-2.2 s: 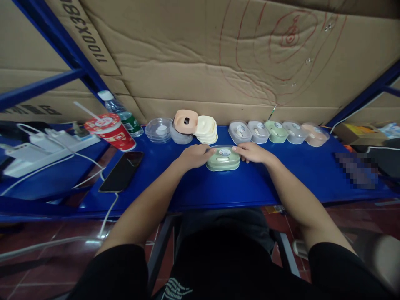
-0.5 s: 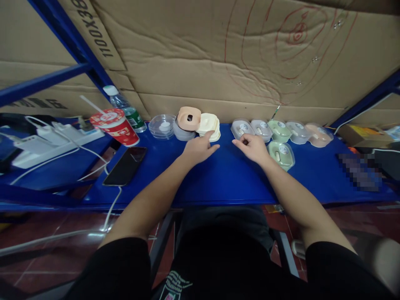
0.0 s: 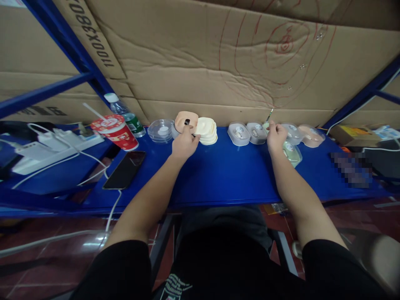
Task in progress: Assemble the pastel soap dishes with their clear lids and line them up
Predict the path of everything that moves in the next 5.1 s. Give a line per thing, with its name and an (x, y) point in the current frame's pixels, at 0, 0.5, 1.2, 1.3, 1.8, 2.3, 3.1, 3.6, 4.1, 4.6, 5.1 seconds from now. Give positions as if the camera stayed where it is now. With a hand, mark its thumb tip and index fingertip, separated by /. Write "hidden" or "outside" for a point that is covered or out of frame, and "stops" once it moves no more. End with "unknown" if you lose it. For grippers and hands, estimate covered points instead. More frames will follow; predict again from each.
green soap dish with clear lid: (292, 154) (307, 156) (302, 155) stops
cream soap dish base: (206, 127) (206, 127) (206, 127) (206, 127) (206, 128) (206, 126) (225, 161) stops
peach slotted soap tray: (186, 121) (186, 121) (186, 121) (186, 121) (186, 121) (186, 121) (186, 121) (185, 121) (187, 121) (195, 114) (226, 142)
left hand: (198, 136)/(192, 128) (203, 139)/(201, 130) (202, 140)/(201, 136) (203, 140)/(202, 136) (202, 141)/(195, 128) (202, 137)/(198, 134) (212, 153)/(207, 157) (192, 136)/(191, 131) (192, 134)/(192, 133) (195, 128)/(195, 126) (216, 142)/(214, 129)
right hand: (271, 119)/(267, 130) (289, 118)/(285, 129) (251, 130)/(254, 137) (249, 132)/(252, 138) (248, 132)/(251, 139) (247, 133)/(250, 139) (227, 155)/(228, 153) (229, 155)/(227, 150) (229, 154)/(228, 150) (230, 148)/(229, 136) (238, 138)/(243, 141)

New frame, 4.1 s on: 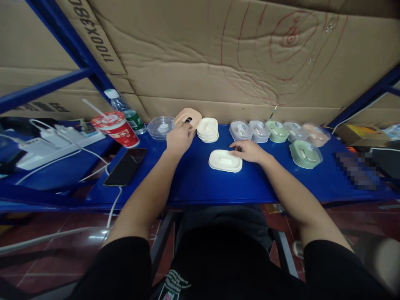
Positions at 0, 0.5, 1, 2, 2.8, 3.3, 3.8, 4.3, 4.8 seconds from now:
peach slotted soap tray: (188, 118) (196, 111) (227, 141) (225, 157) stops
clear lid with round sticker: (161, 127) (161, 127) (161, 127) (161, 127) (161, 127) (161, 127) (162, 124) (156, 102) (228, 129)
left hand: (193, 132)/(192, 130) (195, 126)/(196, 123) (217, 140)/(215, 127) (214, 148)/(213, 152) (186, 135)/(188, 135) (187, 132)/(175, 120) (170, 130)/(169, 128) (153, 105)/(149, 102) (210, 133)/(215, 126)
right hand: (230, 153)/(229, 148) (231, 147)/(231, 134) (240, 136)/(245, 140) (230, 152)/(244, 161) (230, 152)/(243, 160) (230, 152)/(243, 160) (231, 152)/(242, 160) (230, 153)/(243, 160) (236, 139)/(242, 120)

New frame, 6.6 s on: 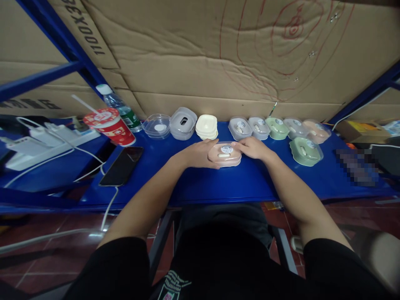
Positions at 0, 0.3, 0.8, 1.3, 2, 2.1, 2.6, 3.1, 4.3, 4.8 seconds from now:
peach slotted soap tray: (224, 156) (225, 155) (228, 154) (235, 157) (251, 153) (252, 151) (257, 151) (281, 150) (289, 151) (289, 151)
clear lid with round sticker: (225, 152) (226, 151) (227, 150) (236, 153) (249, 148) (251, 147) (256, 147) (280, 146) (290, 147) (290, 147)
cream soap dish base: (206, 124) (206, 124) (206, 124) (206, 124) (206, 124) (206, 124) (206, 124) (206, 124) (212, 123) (226, 141)
left hand: (220, 168)/(220, 141) (221, 168)/(220, 140) (226, 167)/(220, 138) (230, 170)/(229, 147) (232, 176)/(236, 157) (230, 174)/(231, 156) (224, 164)/(223, 151) (217, 149)/(215, 134) (208, 139)/(211, 132) (212, 135)/(214, 126)
right hand: (230, 143)/(242, 153) (231, 142)/(242, 153) (229, 143)/(230, 140) (236, 151)/(234, 142) (214, 156)/(209, 141) (216, 150)/(216, 135) (221, 142)/(223, 131) (256, 123)/(253, 121) (257, 121)/(256, 122) (236, 135)/(233, 132)

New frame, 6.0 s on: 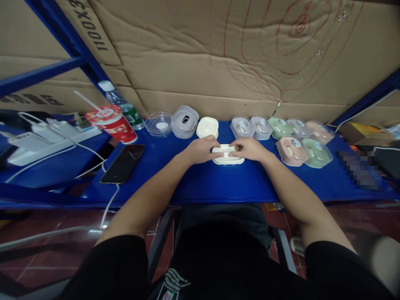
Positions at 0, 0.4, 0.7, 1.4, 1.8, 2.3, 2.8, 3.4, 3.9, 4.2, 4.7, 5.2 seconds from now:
lavender slotted soap tray: (185, 120) (185, 118) (184, 118) (200, 110) (228, 133) (226, 149) (225, 152) stops
clear lid with round sticker: (159, 124) (159, 124) (159, 124) (159, 124) (159, 124) (159, 124) (159, 124) (159, 124) (159, 124) (161, 119) (160, 121) (163, 115)
left hand: (221, 155)/(220, 150) (193, 134)/(191, 128) (187, 131)/(188, 132) (197, 125)/(196, 121) (215, 132)/(215, 129) (213, 140)/(211, 142) (215, 144)/(210, 148) (219, 147)/(213, 147) (182, 124)/(173, 119) (182, 132)/(170, 129) (167, 133)/(167, 129) (161, 120)/(161, 116)
right hand: (229, 155)/(229, 148) (230, 155)/(230, 151) (229, 155)/(228, 153) (231, 144)/(230, 130) (236, 136)/(240, 131) (232, 139)/(242, 151) (231, 141)/(240, 152) (230, 145)/(241, 153) stops

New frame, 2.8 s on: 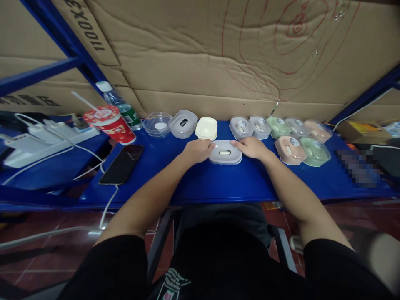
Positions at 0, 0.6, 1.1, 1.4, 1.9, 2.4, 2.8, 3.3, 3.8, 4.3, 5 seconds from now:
lavender slotted soap tray: (225, 152) (226, 154) (226, 154) (225, 154) (225, 154) (225, 154) (225, 154) (225, 154) (225, 156) (225, 154) (236, 156)
clear lid with round sticker: (157, 124) (157, 124) (157, 124) (160, 119) (160, 121) (162, 115) (198, 106) (225, 131) (228, 149) (227, 148) (238, 149)
left hand: (214, 144)/(209, 147) (218, 146)/(213, 147) (182, 124)/(173, 119) (182, 132)/(170, 129) (167, 133)/(167, 129) (160, 120)/(160, 117) (187, 122)/(188, 117) (215, 133)/(214, 119) (218, 141)/(219, 137) (220, 144)/(217, 141) (230, 155)/(231, 141)
right hand: (230, 141)/(240, 152) (230, 144)/(240, 153) (230, 144)/(240, 153) (230, 145)/(240, 153) (230, 145)/(241, 153) (231, 145)/(241, 153) (233, 138)/(238, 139) (232, 139)/(240, 140) (234, 143)/(246, 159) (233, 142)/(241, 154) (232, 140)/(232, 136)

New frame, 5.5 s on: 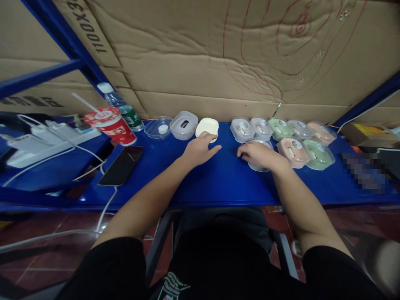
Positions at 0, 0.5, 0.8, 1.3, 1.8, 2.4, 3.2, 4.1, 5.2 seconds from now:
lavender slotted soap tray: (260, 162) (267, 163) (269, 158) (266, 154) (266, 154) (265, 157) (244, 164) (239, 159) (239, 160)
clear lid with round sticker: (261, 146) (265, 155) (267, 152) (263, 148) (268, 149) (264, 151) (243, 159) (238, 155) (239, 155)
left hand: (219, 147)/(217, 137) (216, 150)/(213, 140) (217, 151)/(214, 141) (217, 152)/(214, 141) (217, 153)/(214, 142) (218, 154)/(215, 143) (236, 171)/(230, 142) (233, 168)/(229, 142) (230, 162)/(228, 143)
right hand: (246, 155)/(238, 158) (246, 149)/(251, 134) (255, 150)/(261, 136) (259, 139)/(256, 133) (267, 135)/(261, 133) (257, 139)/(260, 138) (236, 144)/(239, 143) (231, 155)/(230, 140) (232, 155)/(230, 138)

